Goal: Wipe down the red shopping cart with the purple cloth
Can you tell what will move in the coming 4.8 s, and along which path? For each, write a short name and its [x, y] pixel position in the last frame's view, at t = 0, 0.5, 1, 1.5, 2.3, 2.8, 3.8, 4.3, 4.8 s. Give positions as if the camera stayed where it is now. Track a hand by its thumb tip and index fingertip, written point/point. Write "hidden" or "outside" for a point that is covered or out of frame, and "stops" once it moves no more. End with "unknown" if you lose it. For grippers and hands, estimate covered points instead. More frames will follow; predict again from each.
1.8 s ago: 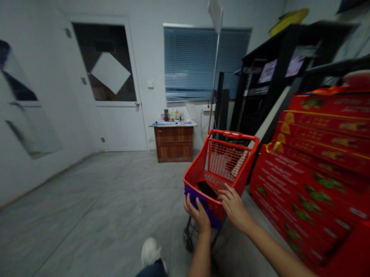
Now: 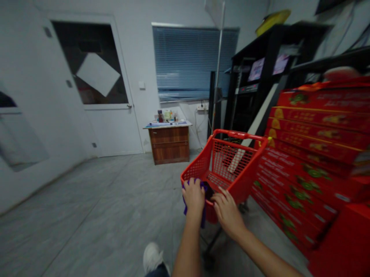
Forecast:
red shopping cart: [223, 175] [223, 176] [227, 180] [233, 183] [239, 188] stops
purple cloth: [195, 200] [203, 199] [200, 197] [206, 192] [213, 191] [202, 189] [195, 199] [211, 201] [208, 185]
left hand: [201, 189]/[200, 184] [201, 195]/[199, 190] [201, 190]/[198, 186] [209, 185]/[205, 180] [218, 184]/[214, 179] [206, 188]/[204, 182] [192, 198]/[189, 193] [210, 198]/[205, 193] [208, 186]/[204, 180]
right hand: [216, 203]/[209, 199] [222, 187]/[220, 183] [218, 189]/[214, 181] [231, 185]/[227, 183] [244, 183]/[243, 182] [242, 185]/[237, 182] [238, 186]/[236, 184] stops

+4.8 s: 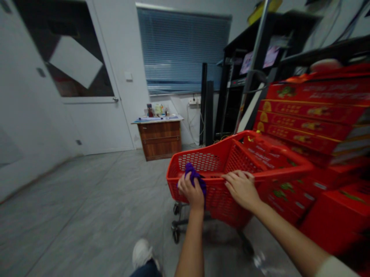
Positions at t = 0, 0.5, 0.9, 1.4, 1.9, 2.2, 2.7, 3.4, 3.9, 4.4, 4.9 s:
red shopping cart: [227, 182] [227, 180] [228, 182] [227, 182] [226, 182] [227, 181] [227, 181] [229, 179] [229, 173] [227, 170] [226, 171]
purple cloth: [195, 180] [199, 190] [223, 193] [226, 195] [253, 190] [246, 191] [242, 191] [256, 192] [232, 185] [223, 193] [218, 196]
left hand: [195, 181]/[192, 175] [204, 172]/[202, 169] [226, 172]/[223, 168] [231, 173]/[228, 170] [256, 172]/[253, 166] [248, 171]/[244, 165] [249, 170]/[247, 164] [264, 177]/[262, 167] [231, 186]/[227, 177] [217, 190]/[213, 182] [211, 195]/[207, 189]
right hand: [227, 180]/[221, 177] [253, 174]/[248, 168] [257, 176]/[251, 174] [270, 174]/[261, 167] [275, 174]/[266, 168] [270, 177]/[261, 166] [285, 174]/[275, 158] [282, 168]/[265, 159] [274, 172]/[259, 172] [272, 174]/[258, 176] [261, 174]/[249, 174]

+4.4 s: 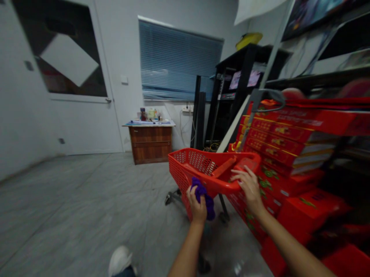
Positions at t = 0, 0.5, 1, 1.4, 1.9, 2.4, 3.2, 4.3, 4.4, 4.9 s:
purple cloth: [203, 198] [199, 201] [197, 182] [191, 186] [188, 195] [187, 195] [200, 191] [192, 191] [190, 192] [178, 196]
left hand: [198, 195]/[195, 188] [193, 200]/[190, 194] [194, 177]/[192, 171] [201, 170]/[203, 169] [198, 171]/[197, 172] [198, 166]/[194, 169] [213, 174]/[212, 170] [205, 174]/[204, 172] [202, 174]/[200, 173] [188, 175]/[185, 173]
right hand: [240, 181]/[231, 183] [232, 181]/[224, 181] [220, 179]/[214, 179] [215, 180]/[209, 176] [223, 181]/[222, 168] [233, 174]/[228, 164] [234, 184]/[230, 168] [216, 186]/[217, 171] [212, 188]/[213, 173] [203, 185]/[202, 174]

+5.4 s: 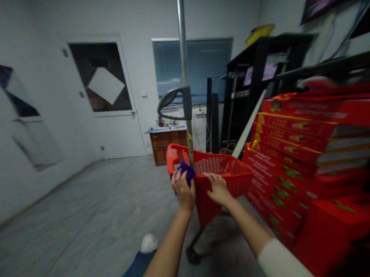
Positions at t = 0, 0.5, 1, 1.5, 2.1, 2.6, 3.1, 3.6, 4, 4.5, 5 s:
red shopping cart: [209, 178] [210, 181] [208, 180] [206, 177] [203, 178] [202, 178] [201, 176] [201, 176] [200, 176] [197, 175] [196, 175]
purple cloth: [184, 175] [191, 185] [189, 187] [198, 186] [188, 174] [181, 171] [197, 177] [194, 190] [188, 188] [187, 191] [198, 193]
left hand: [191, 179]/[186, 171] [198, 189]/[202, 182] [197, 191]/[203, 183] [206, 192]/[212, 187] [192, 181]/[197, 175] [188, 170]/[190, 166] [204, 178]/[206, 171] [195, 192]/[199, 190] [186, 188]/[188, 185] [186, 189]/[180, 187] [199, 195]/[197, 191]
right hand: [210, 191]/[204, 174] [216, 189]/[208, 175] [219, 189]/[211, 175] [219, 191]/[211, 176] [223, 195]/[213, 178] [229, 195]/[222, 180] [230, 187]/[227, 185] [228, 188]/[225, 189] [227, 188]/[224, 187] [220, 192]/[216, 181] [217, 193]/[213, 181]

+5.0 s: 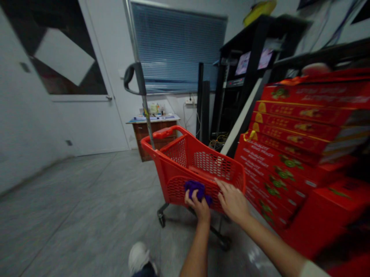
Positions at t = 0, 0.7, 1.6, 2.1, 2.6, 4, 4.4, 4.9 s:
red shopping cart: [194, 171] [194, 171] [194, 171] [193, 170] [194, 170] [200, 170] [201, 170] [202, 168]
purple cloth: [197, 192] [196, 173] [204, 193] [208, 201] [213, 205] [202, 195] [196, 190] [186, 200]
left hand: [198, 194]/[196, 190] [201, 180]/[205, 172] [204, 198]/[206, 190] [207, 206]/[208, 197] [212, 210]/[213, 202] [213, 192]/[215, 189] [204, 185]/[204, 180] [199, 193]/[198, 188]
right hand: [221, 191]/[216, 177] [231, 192]/[225, 186] [229, 194]/[223, 192] [229, 193]/[227, 195] [226, 196]/[222, 196] [226, 192]/[222, 188] [225, 193]/[226, 193] [221, 191]/[221, 193]

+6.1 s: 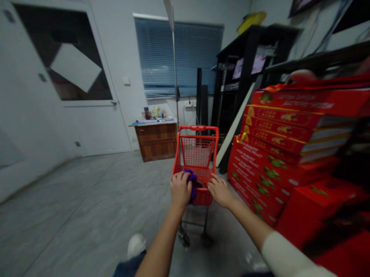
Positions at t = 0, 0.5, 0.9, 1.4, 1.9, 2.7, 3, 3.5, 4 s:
red shopping cart: [196, 166] [197, 167] [198, 168] [201, 166] [203, 166] [204, 166] [201, 166] [203, 167] [200, 166]
purple cloth: [189, 185] [189, 184] [192, 188] [186, 188] [181, 192] [189, 197] [179, 184] [185, 186] [181, 186]
left hand: [189, 182]/[190, 176] [192, 184]/[192, 177] [193, 187]/[193, 181] [187, 193]/[185, 187] [182, 193]/[177, 188] [189, 201]/[188, 194] [177, 185]/[177, 176] [184, 178]/[190, 176] [179, 183]/[182, 175]
right hand: [208, 186]/[206, 188] [206, 188]/[205, 189] [206, 181]/[202, 176] [197, 187]/[193, 186] [199, 190]/[193, 190] [199, 190]/[194, 189] [199, 190]/[194, 190] [199, 191]/[193, 188] [201, 178]/[199, 171]

